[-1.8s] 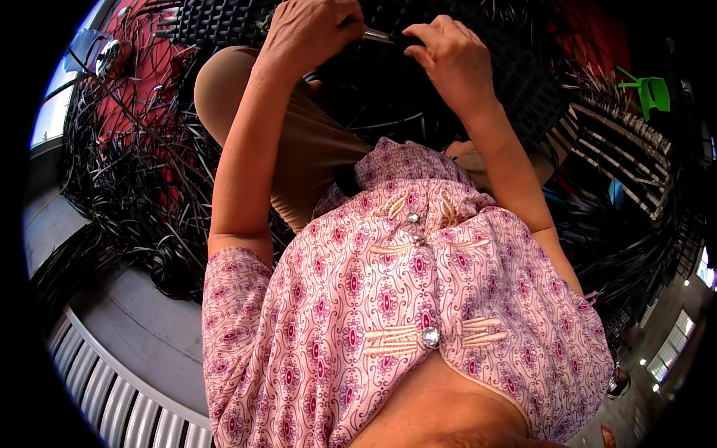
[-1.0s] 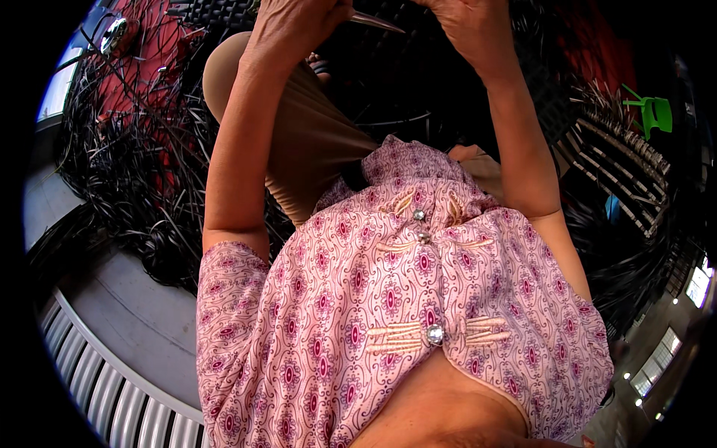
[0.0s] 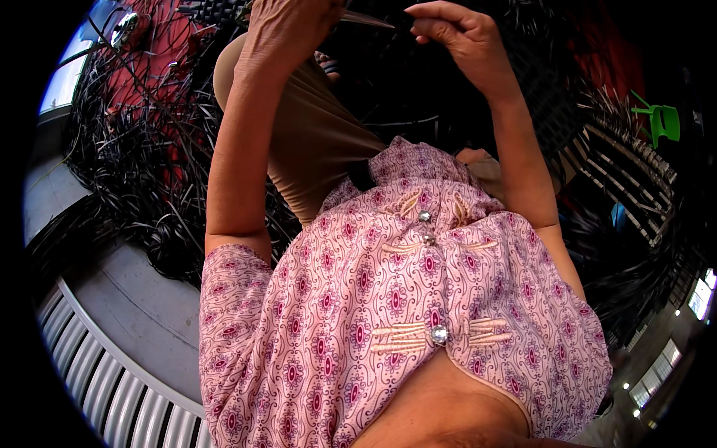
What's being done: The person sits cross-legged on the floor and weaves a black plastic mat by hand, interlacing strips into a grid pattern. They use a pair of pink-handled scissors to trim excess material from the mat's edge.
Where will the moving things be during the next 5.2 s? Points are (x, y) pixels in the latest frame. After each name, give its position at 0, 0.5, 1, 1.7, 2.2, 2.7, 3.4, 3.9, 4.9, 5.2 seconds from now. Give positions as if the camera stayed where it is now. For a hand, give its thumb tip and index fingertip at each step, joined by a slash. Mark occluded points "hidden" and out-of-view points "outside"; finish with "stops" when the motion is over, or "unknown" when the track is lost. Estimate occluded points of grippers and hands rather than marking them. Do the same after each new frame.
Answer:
black plastic weaving strip: (408, 19) (451, 15) (453, 15) (454, 16) (454, 20) (453, 21) (456, 21) stops
left hand: (339, 12)/(332, 9) (345, 9)/(335, 7) (352, 6)/(346, 4) (340, 8)/(341, 5) (343, 7)/(339, 4) (343, 6)/(337, 2) (343, 6)/(338, 4) (351, 8)/(347, 3) (347, 7)/(342, 4) (347, 1)/outside
right hand: (420, 21)/(409, 14) (460, 12)/(448, 18) (460, 13)/(448, 20) (461, 16)/(450, 20) (464, 23)/(447, 20) (465, 25)/(447, 20) (468, 24)/(449, 23) (467, 25)/(448, 23) (466, 29)/(449, 22) (470, 30)/(454, 24)

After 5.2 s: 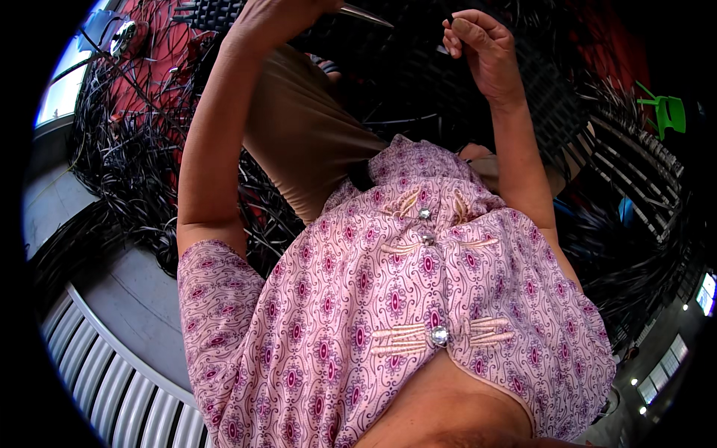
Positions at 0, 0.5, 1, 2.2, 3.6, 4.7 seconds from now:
metal scissors: (351, 11) (348, 12) (355, 16) (353, 25) (347, 22) (370, 27)
black plastic weaving strip: (450, 20) (449, 20) (447, 19) (402, 39) (393, 44) (406, 38)
left hand: (336, 3)/(330, 0) (334, 6)/(331, 2) (344, 8)/(339, 5) (341, 17)/(334, 15) (337, 14)/(331, 12) (361, 16)/(354, 10)
right hand: (463, 24)/(446, 19) (464, 24)/(446, 18) (456, 22)/(445, 24) (413, 84)/(416, 89) (397, 95)/(409, 93) (420, 71)/(428, 67)

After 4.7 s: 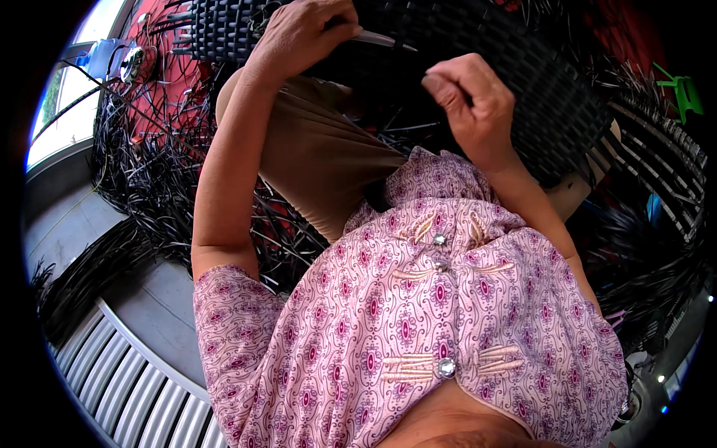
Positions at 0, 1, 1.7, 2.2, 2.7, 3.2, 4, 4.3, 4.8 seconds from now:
metal scissors: (367, 37) (352, 34) (301, 32) (309, 25) (317, 21) (320, 20) (336, 26) (323, 25) (319, 27)
black plastic weaving strip: (403, 47) (385, 36) (351, 14) outside outside outside (382, 36) (355, 22) (350, 24)
left hand: (356, 27)/(348, 22) (340, 24)/(332, 20) (287, 31)/(284, 29) (291, 26)/(284, 31) (295, 21)/(295, 20) (303, 18)/(306, 15) (325, 21)/(324, 19) (311, 20)/(310, 20) (304, 21)/(303, 21)
right hand: (423, 81)/(431, 75) (397, 48)/(403, 34) (356, 21)/(369, 12) outside outside outside (391, 36)/(392, 32) (361, 30)/(365, 17) (353, 28)/(360, 17)

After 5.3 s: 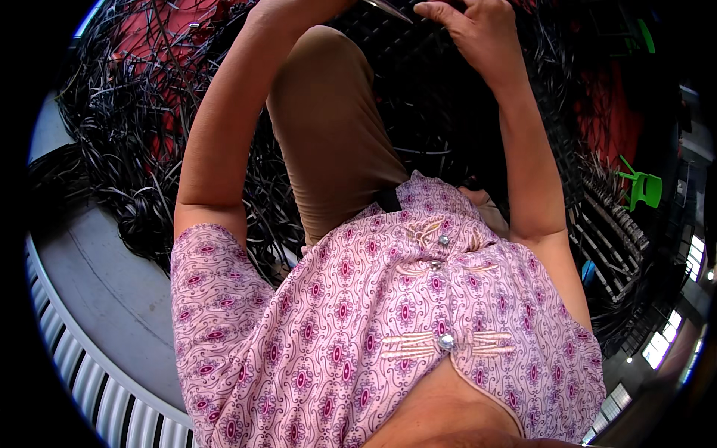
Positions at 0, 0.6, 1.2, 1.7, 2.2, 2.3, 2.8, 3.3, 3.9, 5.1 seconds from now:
metal scissors: (381, 6) (395, 7) (390, 7) (390, 7) (387, 7) (387, 7) (389, 8) (393, 13) (385, 6) (355, 6)
black plastic weaving strip: (417, 8) (438, 7) (446, 14) (448, 13) (446, 11) (446, 11) (446, 12) (431, 39) (410, 19) (402, 18)
left hand: outside outside outside outside outside outside outside (385, 2)/(385, 1) outside (342, 3)/(342, 3)
right hand: (426, 5)/(432, 8) (440, 3)/(447, 9) (441, 21)/(439, 13) (445, 22)/(442, 15) (444, 21)/(440, 14) (443, 21)/(440, 14) (445, 22)/(440, 14) (437, 42)/(438, 37) (416, 24)/(423, 6) (405, 34)/(416, 32)

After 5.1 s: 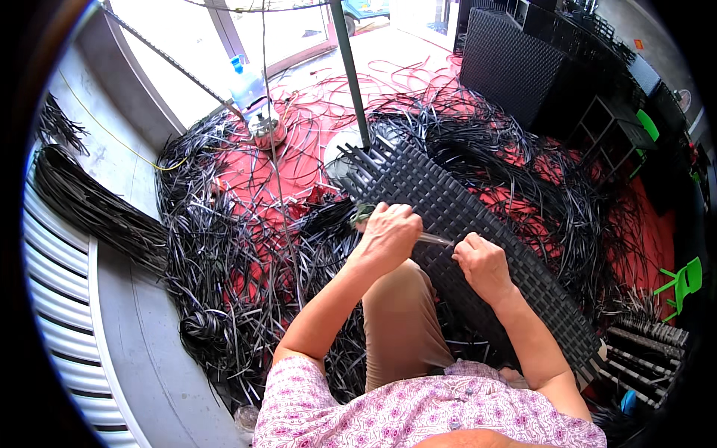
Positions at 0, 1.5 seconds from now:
metal scissors: (423, 237) (284, 118)
black woven plastic mat: (468, 249) (491, 282)
left hand: (415, 235)/(415, 234) (307, 123)/(308, 128)
right hand: (456, 258)/(463, 256) (608, 340)/(606, 341)

